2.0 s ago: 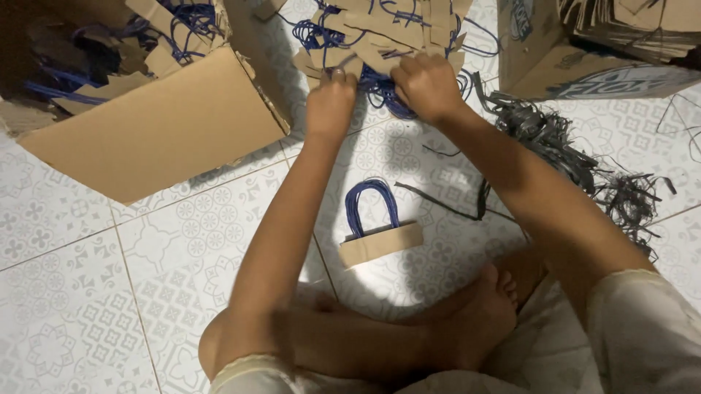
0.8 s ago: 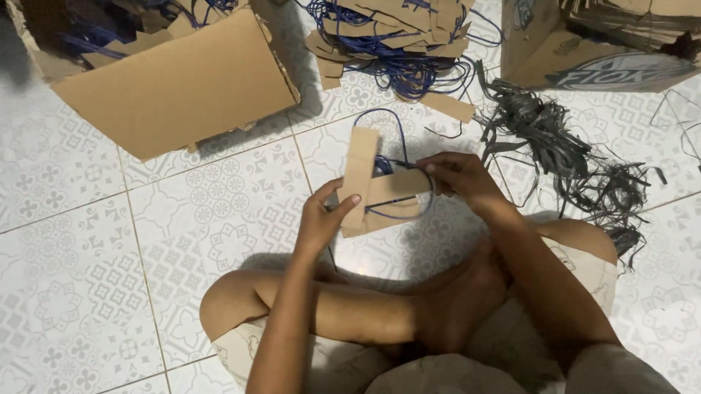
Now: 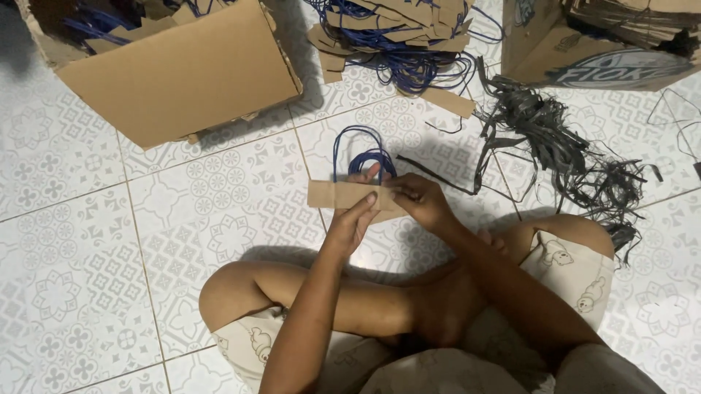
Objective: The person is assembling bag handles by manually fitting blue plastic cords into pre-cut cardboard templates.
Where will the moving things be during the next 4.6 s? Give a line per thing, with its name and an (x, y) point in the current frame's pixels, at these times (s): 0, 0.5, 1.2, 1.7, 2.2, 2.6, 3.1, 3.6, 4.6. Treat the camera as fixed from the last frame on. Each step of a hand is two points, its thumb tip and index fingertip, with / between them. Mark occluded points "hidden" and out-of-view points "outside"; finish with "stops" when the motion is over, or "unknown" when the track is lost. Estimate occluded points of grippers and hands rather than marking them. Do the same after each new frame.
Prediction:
cardboard strip with blue cord handle: (348, 196) (360, 200) (376, 187) (375, 191) (374, 203) (377, 209) (375, 209) (378, 208) (383, 209)
left hand: (377, 192)/(367, 167) (370, 186)/(370, 169) (364, 191)/(361, 189) (351, 194)/(349, 186) (362, 216)/(347, 199) (365, 231)/(361, 194) (358, 214)/(366, 198) stops
right hand: (391, 193)/(385, 181) (384, 200)/(388, 187) (404, 180)/(403, 172) (404, 179)/(402, 169) (396, 208)/(400, 188) (399, 222)/(396, 192) (403, 205)/(394, 190) (405, 211)/(389, 183) (412, 215)/(403, 191)

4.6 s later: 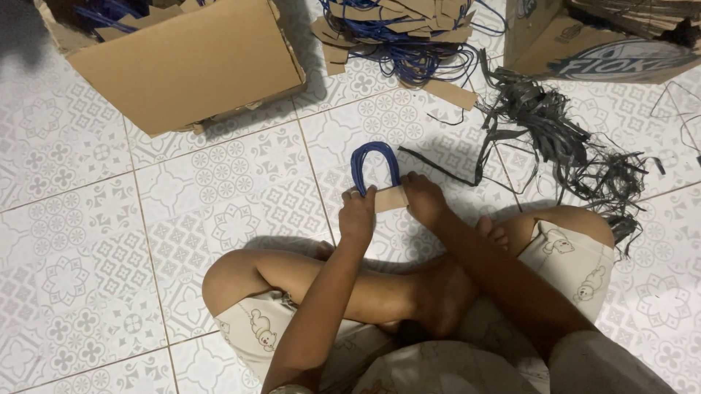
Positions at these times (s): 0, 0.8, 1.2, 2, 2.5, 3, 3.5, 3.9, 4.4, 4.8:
tangled bunch of cardboard and cord handles: hidden hidden hidden hidden hidden hidden outside (387, 12) (380, 45) (390, 6)
left hand: (364, 208)/(372, 189) (364, 184)/(320, 178) (335, 178)/(333, 191) (349, 205)/(351, 189) (378, 223)/(351, 178) (356, 64)/(360, 29) (374, 78)/(370, 72) (380, 93)/(382, 81) (384, 57)/(377, 47) (395, 5)/outside
right hand: (413, 205)/(405, 182) (423, 160)/(432, 165) (417, 157)/(425, 173) (413, 208)/(403, 181) (410, 217)/(410, 176) (425, 24)/(420, 16) (413, 60)/(413, 66) (392, 57)/(399, 6) (404, 65)/(392, 48) (427, 15)/(425, 6)

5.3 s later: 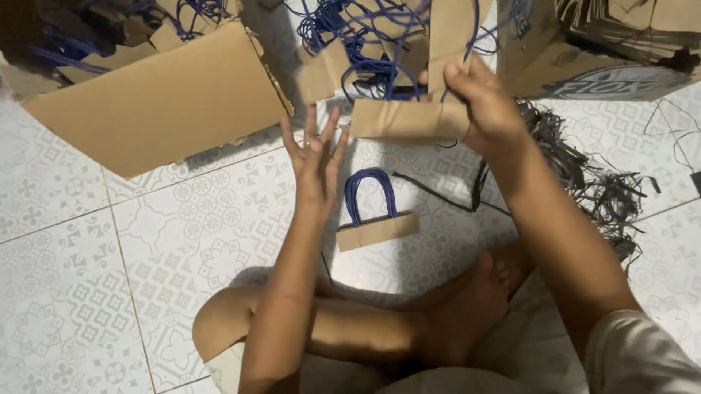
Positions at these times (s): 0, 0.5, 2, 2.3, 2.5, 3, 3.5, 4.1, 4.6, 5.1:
tangled bunch of cardboard and cord handles: (422, 98) (394, 113) (386, 160) (390, 163) (400, 159) (464, 122) (366, 173) (356, 186) (345, 162) (350, 101)
cardboard strip with blue cord handle: hidden hidden hidden hidden hidden hidden hidden (390, 200) (398, 150) (422, 136)
cardboard strip with blue cord handle: hidden hidden hidden hidden hidden hidden hidden (358, 142) (349, 131) (347, 72)
left hand: (317, 144)/(285, 114) (352, 160)/(329, 126) (379, 210)/(361, 184) (351, 204)/(359, 189) (351, 196)/(362, 182) (331, 192)/(341, 173) (315, 197)/(338, 192) (335, 196)/(350, 196) (365, 183)/(361, 196) (364, 109)/(342, 119)
right hand: (451, 72)/(441, 65) (406, 115)/(402, 105) (394, 194)/(397, 180) (397, 196)/(399, 167) (409, 179)/(425, 160) (453, 157)/(468, 139) (406, 210)/(400, 194) (414, 178)/(408, 170) (452, 144)/(442, 140) (478, 145)/(469, 137)

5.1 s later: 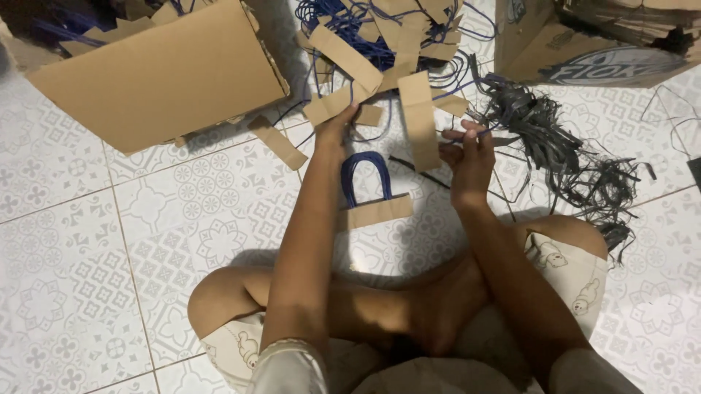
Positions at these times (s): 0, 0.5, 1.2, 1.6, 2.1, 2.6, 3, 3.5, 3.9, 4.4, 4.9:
tangled bunch of cardboard and cord handles: (348, 88) (347, 109) stops
cardboard strip with blue cord handle: (419, 121) (369, 165) (366, 201) (372, 204) (377, 212) (377, 211) (378, 212) (376, 211) (380, 212) hidden hidden
cardboard strip with blue cord handle: (345, 58) (337, 69) (337, 69) (337, 69) (337, 69) (337, 69) (337, 69) (337, 69) (337, 69) (347, 69) (348, 150)
left hand: (362, 95)/(341, 106) (353, 160)/(338, 148) (329, 179)/(346, 180) (357, 189)/(343, 177) (361, 215)/(367, 195) (365, 225)/(365, 197) (369, 225)/(372, 195) (364, 226)/(372, 196) (382, 230)/(376, 188) (334, 88)/(337, 95) (334, 146)/(334, 128)
right hand: (475, 131)/(466, 123) (410, 138)/(401, 129) (393, 188)/(388, 182) (393, 203)/(395, 194) (396, 223)/(396, 198) (402, 218)/(395, 195) (402, 219)/(396, 196) (401, 223)/(394, 200) (378, 119)/(378, 112) (366, 98)/(371, 87) (371, 163)/(375, 145)

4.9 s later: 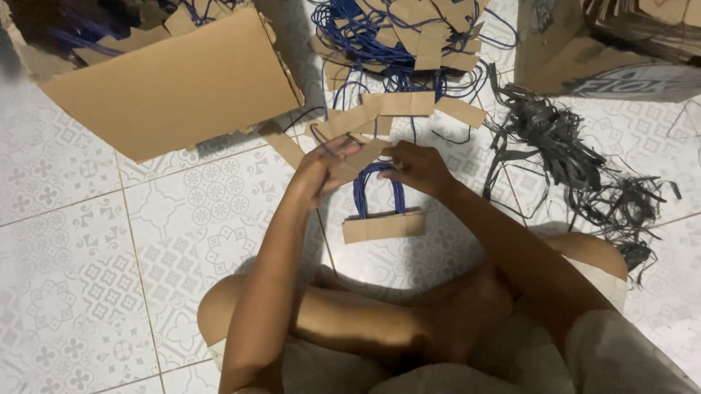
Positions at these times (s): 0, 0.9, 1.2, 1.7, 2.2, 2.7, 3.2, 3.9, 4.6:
cardboard strip with blue cord handle: (356, 162) (371, 184) (378, 228) (377, 236) (370, 231) (376, 223) (385, 233) (392, 225) (386, 222)
left hand: (342, 157)/(342, 137) (346, 198)/(342, 182) (319, 179)/(337, 166) (317, 173)/(336, 159) (324, 184)/(324, 157) (343, 193)/(340, 159) (360, 247)/(353, 216) (386, 237)/(386, 206) (383, 232)/(381, 203)
right hand: (379, 174)/(383, 156) (411, 167)/(413, 160) (412, 197)/(412, 188) (410, 204)/(404, 199) (405, 202)/(402, 197) (412, 195)/(408, 191) (415, 217)/(414, 205) (416, 213)/(416, 206) (414, 226)/(406, 205)

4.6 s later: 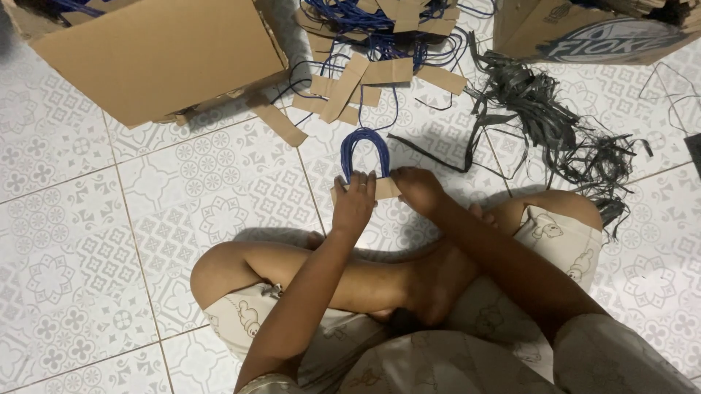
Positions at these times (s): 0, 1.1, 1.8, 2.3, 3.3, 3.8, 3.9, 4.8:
cardboard strip with blue cord handle: (386, 71) (386, 71) (386, 71) (386, 71) (393, 60) (405, 98) (390, 150) (377, 185)
left hand: (373, 202)/(370, 173) (381, 203)/(373, 177) (346, 195)/(340, 179) (357, 219)/(338, 182) (347, 157)/(330, 138) (367, 163)/(333, 126) (362, 162)/(320, 123) (367, 178)/(363, 166)
right hand: (403, 196)/(395, 175) (394, 209)/(391, 190) (401, 198)/(394, 173) (391, 210)/(396, 170) (420, 100)/(417, 106) (442, 89)/(445, 95) (431, 111)/(432, 117) (394, 118)/(389, 114)

